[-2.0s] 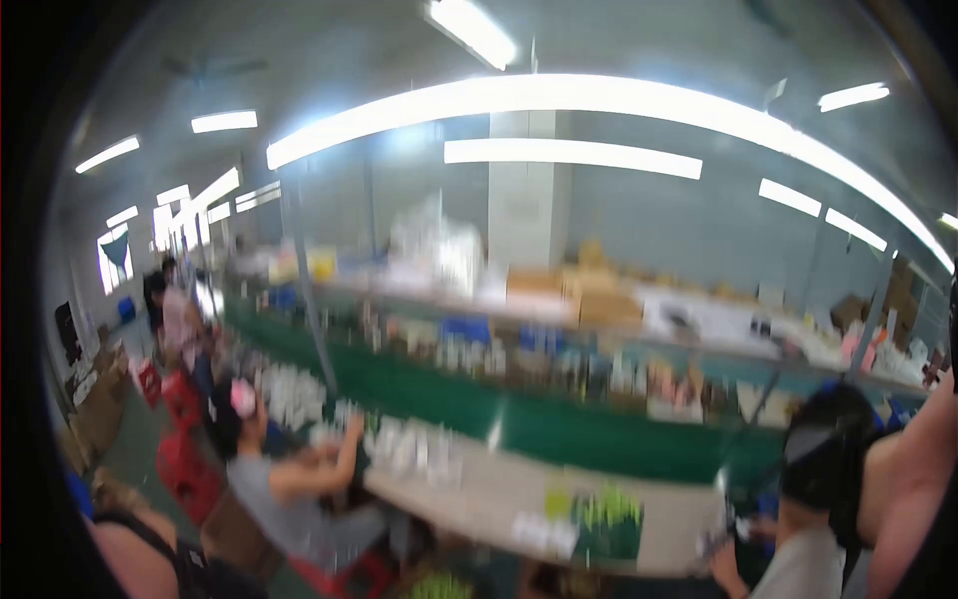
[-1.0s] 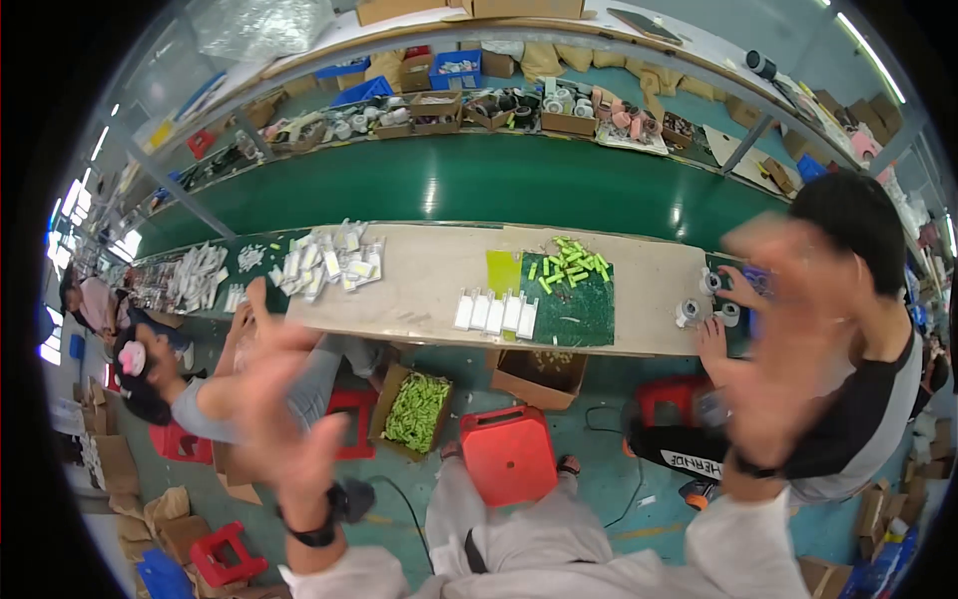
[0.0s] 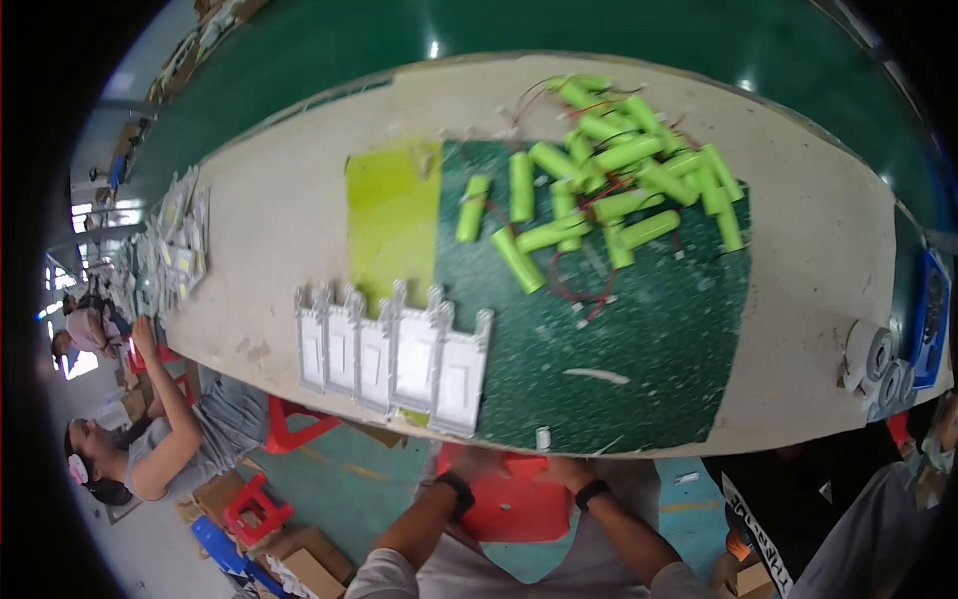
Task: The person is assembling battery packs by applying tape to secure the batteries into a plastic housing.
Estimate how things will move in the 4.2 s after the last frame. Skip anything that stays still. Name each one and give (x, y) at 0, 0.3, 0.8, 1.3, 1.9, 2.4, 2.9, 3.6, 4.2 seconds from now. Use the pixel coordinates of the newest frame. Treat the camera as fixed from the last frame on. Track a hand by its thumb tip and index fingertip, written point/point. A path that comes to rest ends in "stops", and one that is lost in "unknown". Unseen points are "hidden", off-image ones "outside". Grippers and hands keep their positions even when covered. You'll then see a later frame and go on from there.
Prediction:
red plastic stool: (506, 494) (523, 412) stops
white round fan head: (868, 353) (868, 353) (868, 353) (868, 353) (859, 353) (584, 494) (459, 530) (464, 507) (490, 549)
left hand: (510, 478)/(513, 441) (458, 481)/(450, 457) (396, 402)/(387, 407) (472, 437)/(468, 422) (580, 410)/(572, 403) (539, 508)/(543, 459) (467, 540)/(460, 536) (453, 525)/(464, 517) (483, 558)/(495, 561)
right hand: (533, 481)/(537, 440) (602, 483)/(617, 456) (654, 431)/(656, 440) (635, 492)/(637, 495) (837, 368)/(875, 332) (572, 513)/(604, 451) (601, 337)/(583, 322) (768, 263)/(745, 256) outside/(493, 593)

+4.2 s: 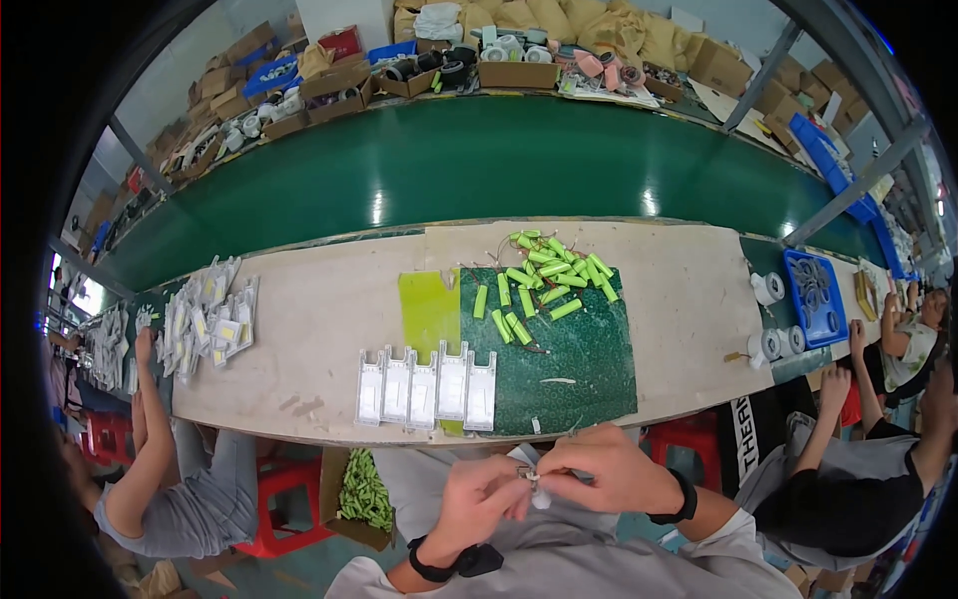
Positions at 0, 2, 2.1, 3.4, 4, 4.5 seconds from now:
white round fan head: (527, 469) (411, 285) (408, 287) (559, 456) (615, 463) (576, 487)
left hand: (523, 482)/(531, 481) (375, 414)/(369, 400) (370, 407)/(363, 393) (483, 513)/(488, 494) (511, 507)/(499, 494) (473, 528)/(460, 504)
right hand: (544, 484)/(539, 477) (410, 326)/(404, 280) (407, 323)/(399, 279) (533, 508)/(564, 441) (590, 504)/(657, 455) (558, 528)/(582, 454)

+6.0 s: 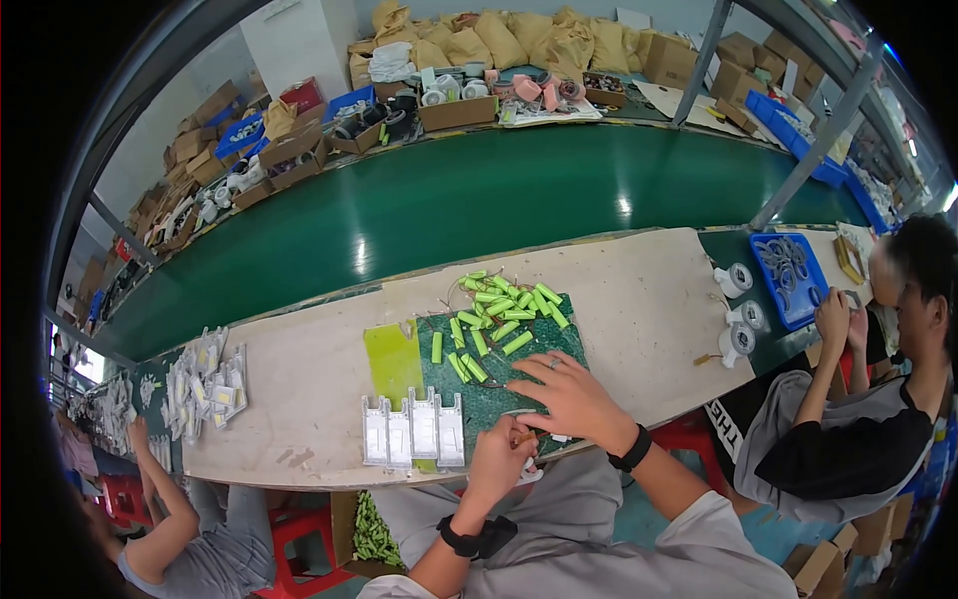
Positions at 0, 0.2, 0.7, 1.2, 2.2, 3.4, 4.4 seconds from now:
white round fan head: (563, 422) (563, 423) (564, 423) (591, 382) (615, 356) stops
white plastic handle housing: (527, 472) (527, 474) (529, 476) (477, 462) (533, 403) stops
left hand: (531, 440)/(525, 433) (532, 442)/(526, 436) (534, 442)/(528, 438) (512, 414)/(519, 403) (515, 439)/(510, 384) (551, 477)/(555, 479) (534, 441)/(531, 415)
right hand: (522, 419)/(514, 387) (522, 420)/(513, 389) (526, 418)/(518, 392) (591, 414)/(558, 368) (596, 405)/(592, 368) (557, 467)/(551, 454) (551, 398)/(552, 393)

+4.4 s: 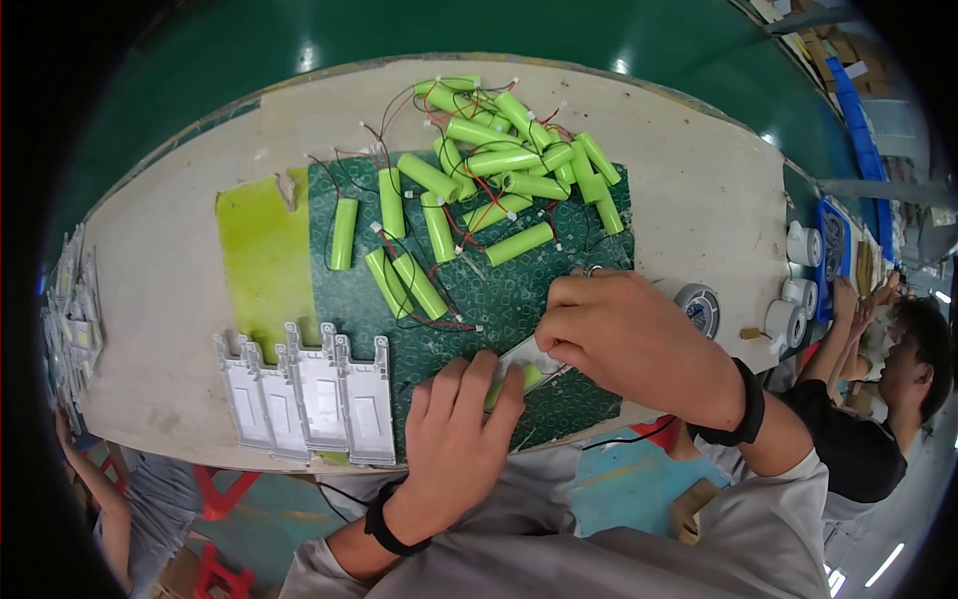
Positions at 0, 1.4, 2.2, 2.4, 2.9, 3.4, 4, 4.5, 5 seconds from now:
white round fan head: (690, 310) (690, 310) (690, 310) (670, 332) (707, 74) (527, 14) outside stops
white round fan head: (786, 322) (786, 322) (786, 322) (786, 322) (786, 322) (786, 322) (766, 326) (545, 560) (347, 587)
green battery with wires: (516, 380) (524, 381) (520, 381) (522, 381) (318, 83) (372, 25) (274, 31) stops
white plastic handle housing: (524, 364) (531, 362) (530, 361) (542, 360) (363, 68) (392, 23) (292, 26) stops
left hand: (509, 410)/(514, 372) (515, 415)/(522, 373) (511, 411)/(518, 369) (512, 408)/(521, 370) (288, 167)/(307, 73) (347, 56)/(362, 16) outside outside/(544, 558) (294, 580)/(337, 556)
right hand: (555, 353)/(560, 344) (585, 377)/(570, 359) (602, 381)/(586, 336) (661, 371)/(654, 303) (701, 118)/(679, 5) (505, 25)/outside (770, 333)/(771, 303) (558, 549)/(532, 498) (513, 318)/(503, 299)

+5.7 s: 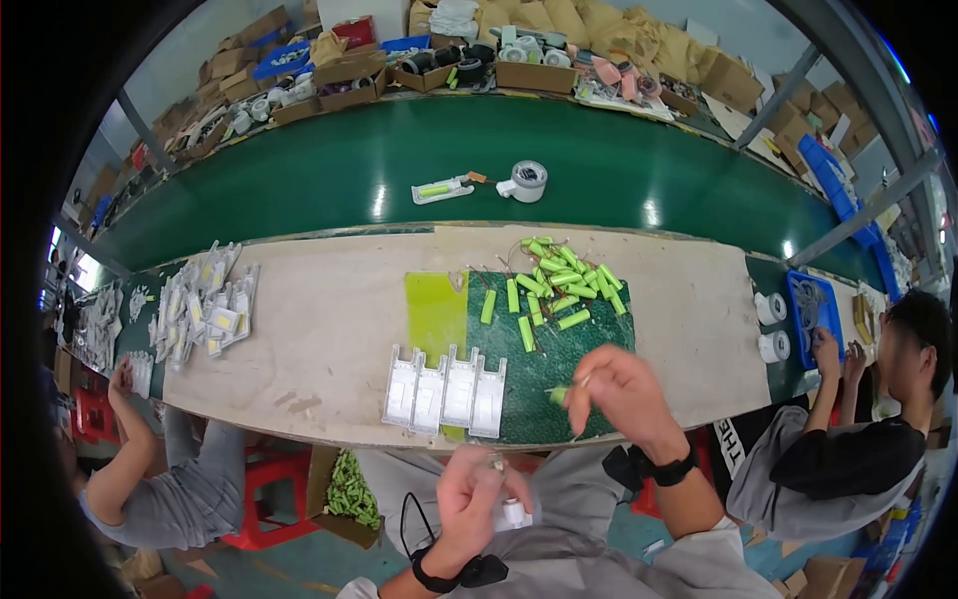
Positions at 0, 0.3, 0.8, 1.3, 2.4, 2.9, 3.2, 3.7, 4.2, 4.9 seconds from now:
white round fan head: (506, 502) (540, 522) (546, 524) hidden (593, 469) (628, 479) (595, 404) (450, 295) (430, 307) (548, 377)
green battery with wires: (560, 395) (604, 475) hidden hidden (546, 472) (557, 512) (467, 490) (390, 396) (400, 388) hidden
white plastic handle housing: (401, 389) (401, 389) (401, 389) (401, 389) (401, 389) (401, 389) (401, 389) (401, 389) (407, 383) (452, 466)
left hand: (494, 467)/(510, 463) (531, 489)/(537, 483) (538, 487)/(547, 478) (539, 474)/(538, 460) (491, 535)/(510, 538) (550, 506)/(561, 475) (480, 501)/(481, 484) (393, 401)/(387, 386) (404, 401)/(393, 391) (476, 449)/(476, 428)
right hand: (589, 381)/(580, 374) (566, 495)/(570, 493) (561, 484)/(570, 474) (554, 481)/(556, 471) (586, 503)/(573, 451) (622, 506)/(610, 446) (579, 449)/(580, 353) (442, 316)/(448, 259) (421, 323)/(426, 274) (557, 393)/(545, 329)

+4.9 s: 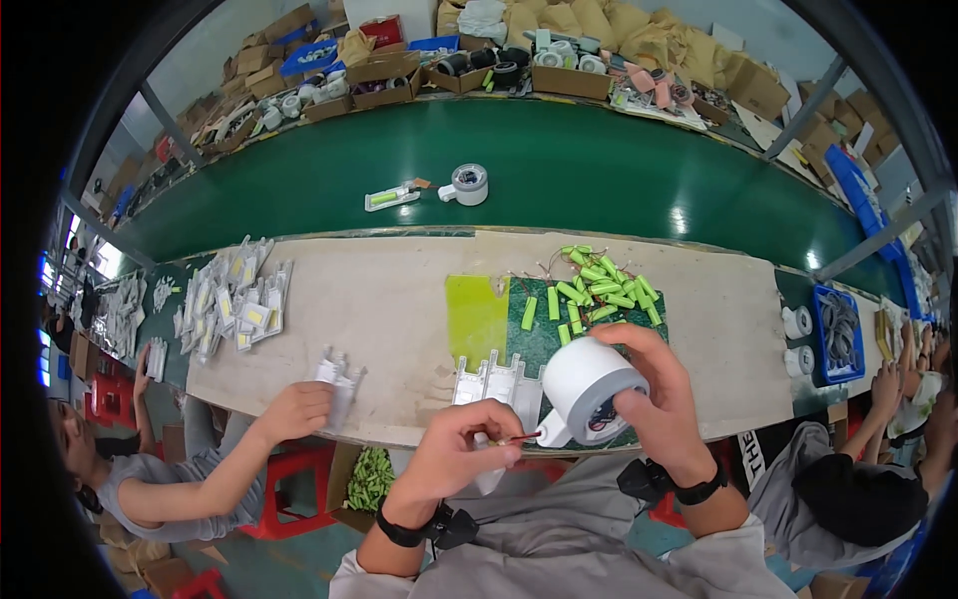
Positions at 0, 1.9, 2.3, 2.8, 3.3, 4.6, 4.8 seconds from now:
white round fan head: (593, 389) (681, 401) (668, 406) (665, 410) (665, 410) (691, 412) (683, 419)
white plastic handle housing: (491, 472) hidden (554, 460) (552, 460) (553, 460) (615, 458) (602, 481)
left hand: (515, 456)/(516, 435) (615, 436)/(613, 424) (618, 433)/(615, 421) (615, 434)/(613, 420) (618, 433)/(615, 422) (621, 444)/(615, 428) (631, 451)/(624, 428)
right hand: (601, 405)/(591, 343) (672, 426)/(685, 374) (643, 418)/(643, 383) (643, 415)/(640, 386) (642, 414)/(639, 387) (675, 440)/(696, 387) (671, 439)/(689, 389)

